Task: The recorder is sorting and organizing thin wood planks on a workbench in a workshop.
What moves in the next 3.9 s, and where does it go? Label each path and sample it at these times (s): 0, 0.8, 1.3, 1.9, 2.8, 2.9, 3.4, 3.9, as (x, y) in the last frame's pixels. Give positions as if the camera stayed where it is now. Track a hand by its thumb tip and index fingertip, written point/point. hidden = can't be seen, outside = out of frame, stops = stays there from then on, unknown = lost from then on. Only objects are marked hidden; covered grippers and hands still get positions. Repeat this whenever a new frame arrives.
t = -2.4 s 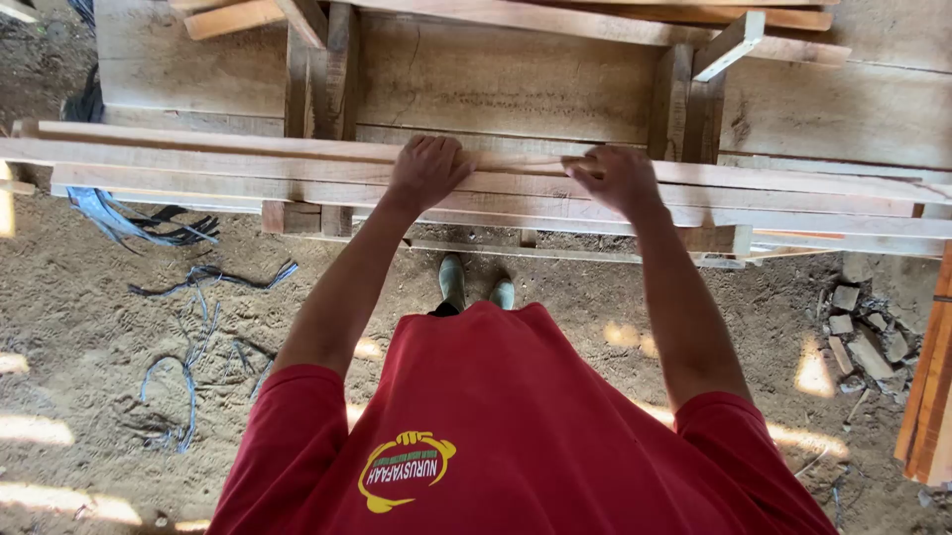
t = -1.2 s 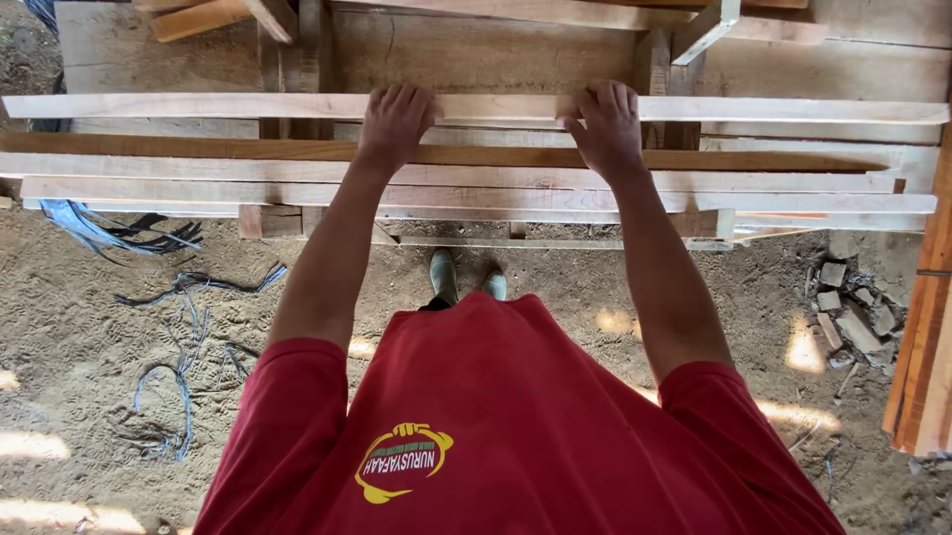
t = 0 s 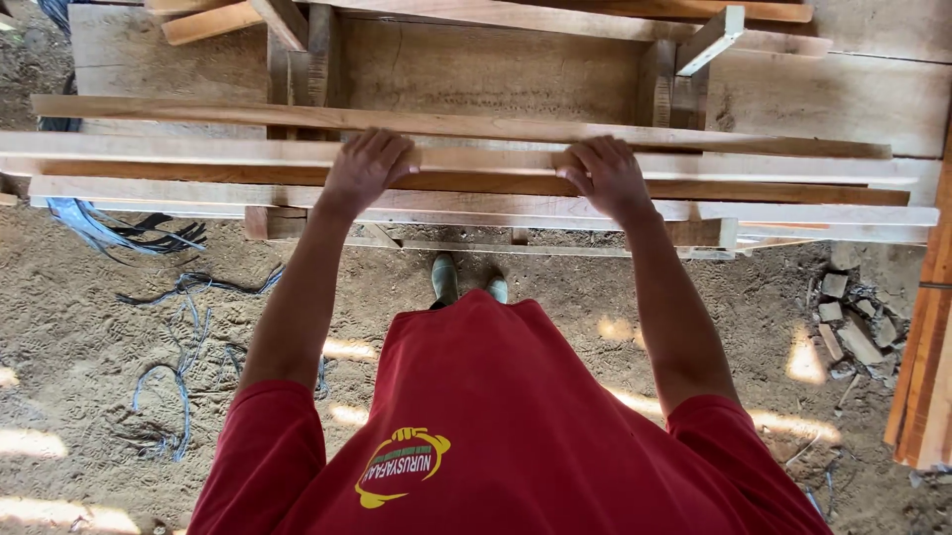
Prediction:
long pale wood plank: (461, 159) (442, 105) stops
long pale wood plank: hidden (450, 164) (455, 162) (451, 83) stops
long pale wood plank: hidden hidden hidden hidden (441, 116) (462, 83) (437, 63) (437, 63)
left hand: (417, 162)/(406, 147) (394, 141)/(391, 132) (400, 163)/(385, 153) (398, 81)/(386, 70) (369, 102)/(352, 110) (369, 69)/(351, 71) (391, 146)/(380, 156) (377, 133)/(376, 130)
right hand: (559, 170)/(569, 153) (576, 132)/(591, 115) (564, 166)/(573, 158) (567, 85)/(572, 83) (572, 132)/(578, 128) (574, 87)/(582, 82) (565, 155)/(574, 158) (582, 142)/(588, 134)

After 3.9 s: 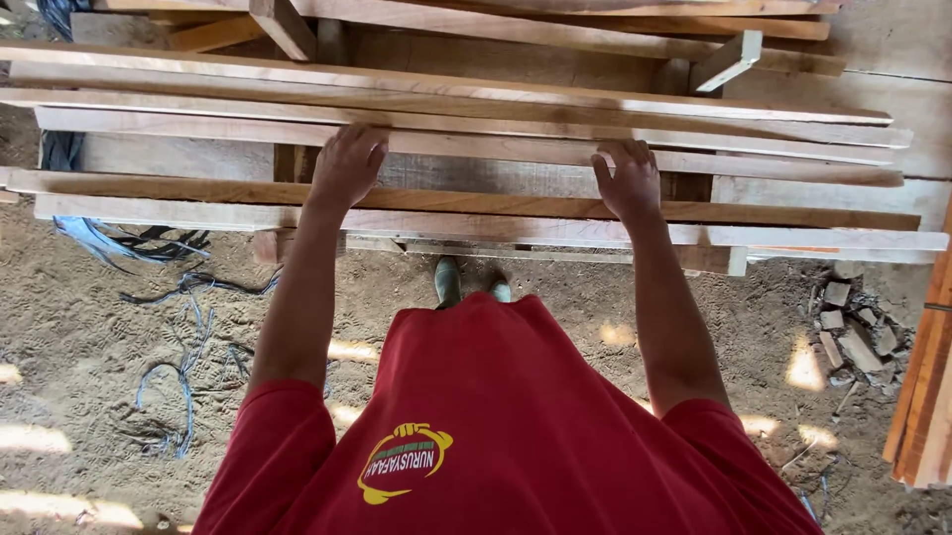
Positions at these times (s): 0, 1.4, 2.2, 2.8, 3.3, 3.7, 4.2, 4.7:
long pale wood plank: (469, 147) (453, 115) (444, 158) (452, 170) (451, 175) (469, 168) (465, 195) (458, 195)
left hand: (386, 146)/(384, 142) (375, 148)/(373, 130) (365, 145)/(356, 140) (349, 144)/(334, 157) (370, 179)/(360, 163) (374, 171)/(360, 149) (378, 199)/(370, 177) (372, 203)/(363, 178)
right hand: (593, 158)/(599, 150) (589, 175)/(604, 168) (603, 150)/(606, 154) (607, 167)/(624, 172) (601, 192)/(618, 174) (606, 186)/(622, 162) (614, 206)/(626, 186) (617, 212)/(626, 185)

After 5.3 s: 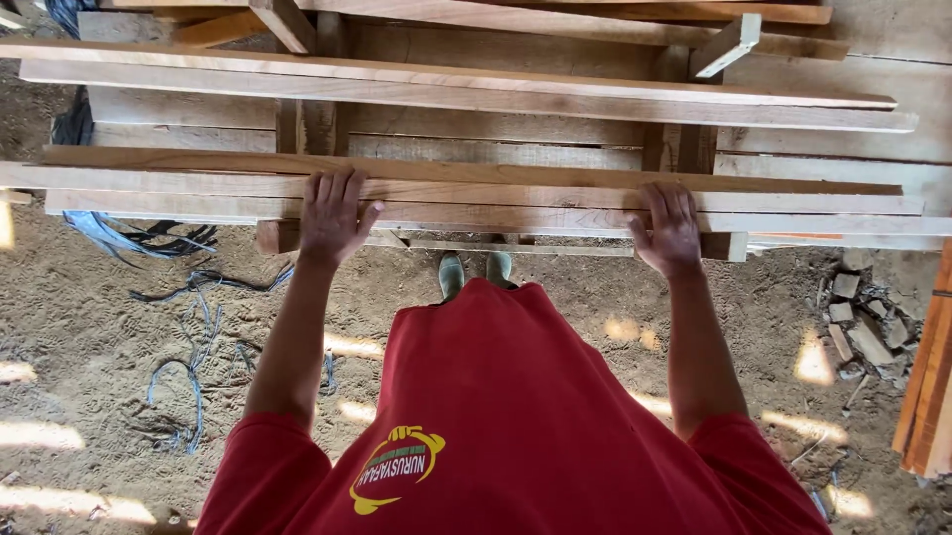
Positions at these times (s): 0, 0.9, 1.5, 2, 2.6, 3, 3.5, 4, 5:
long pale wood plank: (467, 98) (467, 98) (467, 98) (471, 93) (462, 135) (486, 150) (476, 166) (465, 171) (484, 161)
left hand: (382, 202)/(364, 174) (365, 173)/(358, 173) (396, 148)/(384, 116) (404, 140)/(372, 82) (391, 151)/(374, 129) (396, 166)/(380, 139) (384, 163)/(382, 160) (410, 176)/(413, 169) (420, 162)/(419, 152)
right hand: (625, 212)/(640, 186) (631, 172)/(648, 182) (600, 148)/(617, 112) (600, 144)/(629, 95) (590, 149)/(615, 129) (619, 172)/(633, 157) (616, 176)/(619, 168) (582, 182)/(581, 170) (581, 175)/(583, 162)

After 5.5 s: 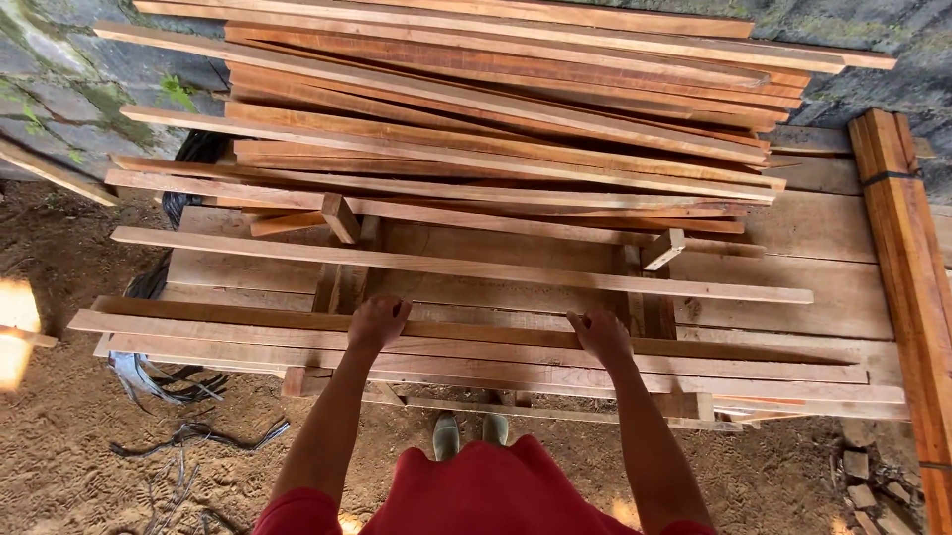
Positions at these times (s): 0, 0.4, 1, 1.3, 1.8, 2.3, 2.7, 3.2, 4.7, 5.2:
long pale wood plank: (473, 331) (480, 333) (478, 335) (476, 338) (459, 348) (459, 348) hidden hidden hidden hidden
long pale wood plank: (461, 267) (461, 267) (461, 267) (461, 267) (453, 286) (442, 320) (452, 348) (461, 353) (443, 348) (450, 344)
left hand: (410, 306)/(400, 314) (415, 308)/(403, 321) (432, 327)/(421, 332) (426, 320)/(416, 329) (416, 289)/(409, 270) (407, 310)/(392, 307) (395, 324)/(384, 323) (400, 329)/(392, 323) (368, 327)/(356, 330) (379, 333)/(373, 331)
right hand: (564, 316)/(582, 332) (569, 319)/(586, 334) (556, 326)/(581, 352) (553, 329)/(570, 343) (576, 303)/(585, 283) (575, 327)/(585, 326) (582, 346)/(599, 337) (590, 347)/(596, 340) (597, 351)/(609, 344) (589, 351)/(600, 340)

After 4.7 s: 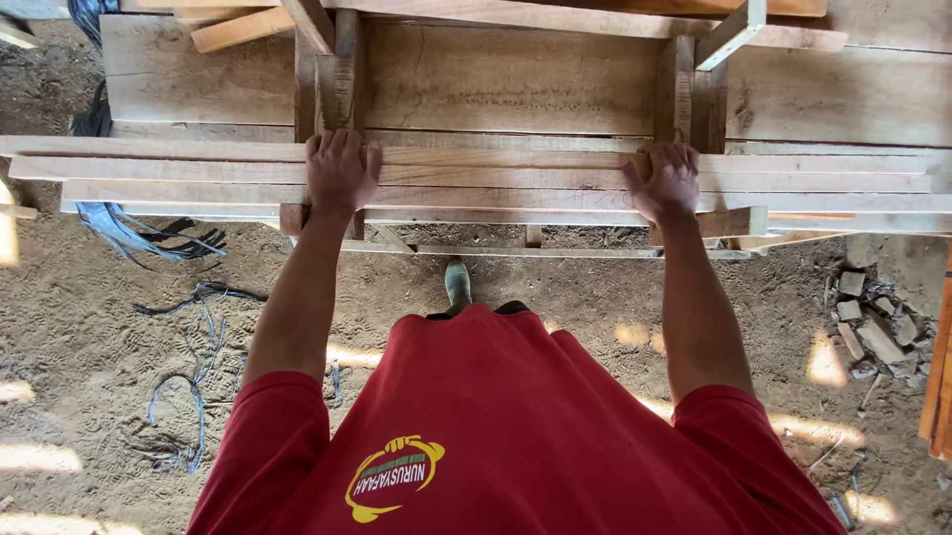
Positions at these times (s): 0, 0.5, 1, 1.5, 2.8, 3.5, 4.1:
long pale wood plank: (461, 158) (468, 156) (471, 155) (488, 163) stops
left hand: (371, 146)/(359, 149) (384, 152)/(378, 150) (435, 172)/(415, 129) stops
right hand: (628, 162)/(642, 154) (620, 162)/(632, 149) (607, 172)/(620, 142) (603, 170)/(622, 146) stops

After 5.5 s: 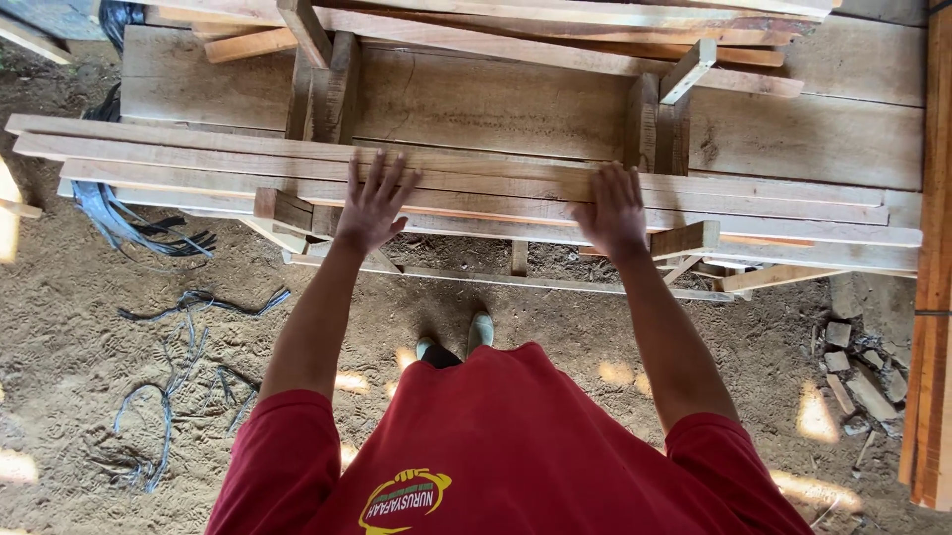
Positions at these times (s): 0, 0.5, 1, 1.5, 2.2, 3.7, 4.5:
long pale wood plank: (454, 181) (454, 181) (454, 181) (492, 176) hidden hidden hidden
long pale wood plank: (449, 163) (449, 163) (449, 163) (485, 162) hidden hidden hidden
bundle of thin wood planks: (473, 187) (473, 187) (515, 188) (504, 192) (510, 169) (501, 150) (488, 154)
left hand: (401, 215)/(421, 169) (449, 207)/(450, 198) (453, 203)/(464, 184) (452, 168)/(468, 150) (401, 192)/(425, 175) (429, 118)/(430, 165) (430, 116)/(420, 175)
right hand: (571, 199)/(589, 173) (551, 231)/(551, 178) (533, 218)/(524, 167) (533, 233)/(522, 182) (538, 206)/(524, 153) (529, 190)/(527, 153) (532, 169)/(551, 117)

